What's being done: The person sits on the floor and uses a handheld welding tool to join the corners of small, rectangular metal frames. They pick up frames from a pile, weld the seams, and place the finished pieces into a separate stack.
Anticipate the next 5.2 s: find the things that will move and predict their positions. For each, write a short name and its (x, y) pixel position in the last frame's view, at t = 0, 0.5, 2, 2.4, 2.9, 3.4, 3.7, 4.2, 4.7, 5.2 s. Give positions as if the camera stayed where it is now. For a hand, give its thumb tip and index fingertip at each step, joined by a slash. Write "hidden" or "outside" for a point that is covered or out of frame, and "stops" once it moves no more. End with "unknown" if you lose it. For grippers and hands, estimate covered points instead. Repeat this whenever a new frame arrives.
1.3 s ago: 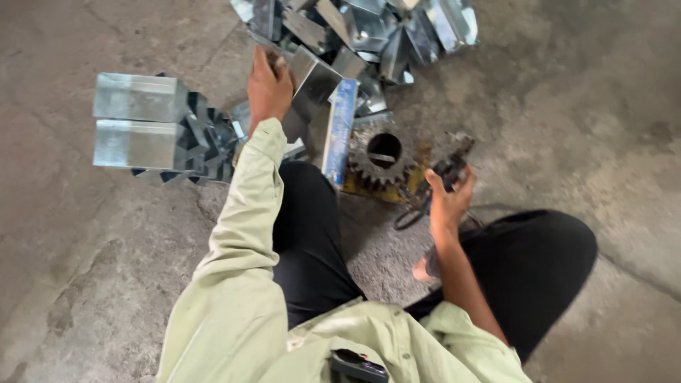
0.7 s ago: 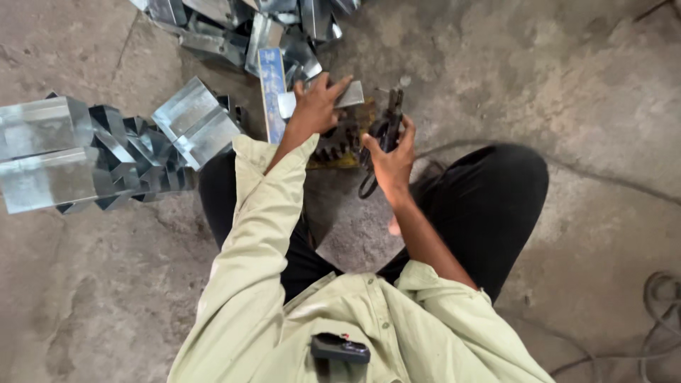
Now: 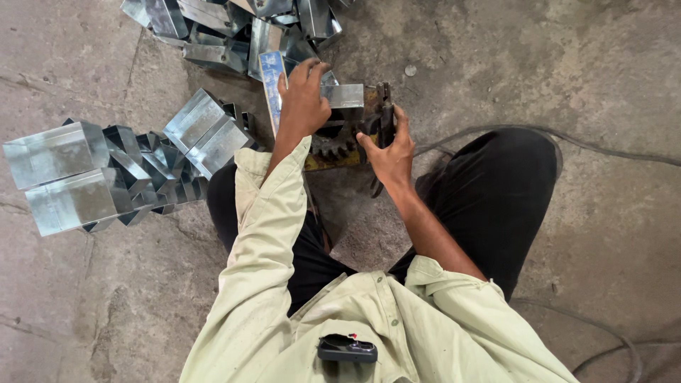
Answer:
rectangular sheet-metal frame: (328, 99) (327, 97) (327, 101) (317, 85) (317, 86) (313, 81) (313, 81) (315, 85) (317, 86) (324, 104)
left hand: (319, 101)/(327, 68) (298, 84)/(302, 60) (335, 114)/(327, 79) (306, 81)/(301, 75) (311, 87)/(314, 91) (310, 89)/(314, 93) (309, 89)/(312, 91) (309, 87)/(314, 88) (322, 117)/(328, 108) (322, 99)/(331, 86)
right hand: (359, 134)/(389, 104) (361, 133)/(391, 104) (368, 129)/(397, 101) (361, 134)/(392, 105) (355, 138)/(384, 102) (356, 137)/(370, 105) (354, 134)/(371, 101) (357, 129)/(386, 96) stops

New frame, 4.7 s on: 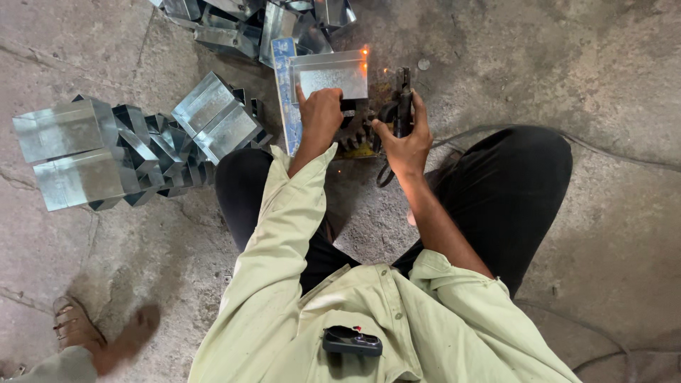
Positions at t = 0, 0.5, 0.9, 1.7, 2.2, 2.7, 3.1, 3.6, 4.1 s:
rectangular sheet-metal frame: (330, 77) (337, 95) (340, 95) (338, 95) (337, 94) (330, 61) (333, 75) stops
left hand: (333, 108)/(340, 100) (335, 90)/(345, 77) (328, 76)/(334, 59) (315, 63)/(315, 49) (332, 72)/(320, 51) (328, 63)/(322, 61) (328, 75)/(328, 74) (324, 76)/(318, 87) (323, 78)/(317, 87)
right hand: (377, 122)/(412, 91) (373, 124)/(406, 92) (372, 125)/(404, 93) (375, 125)/(391, 99) (377, 119)/(409, 89) (376, 122)/(408, 92) (370, 129)/(398, 102) stops

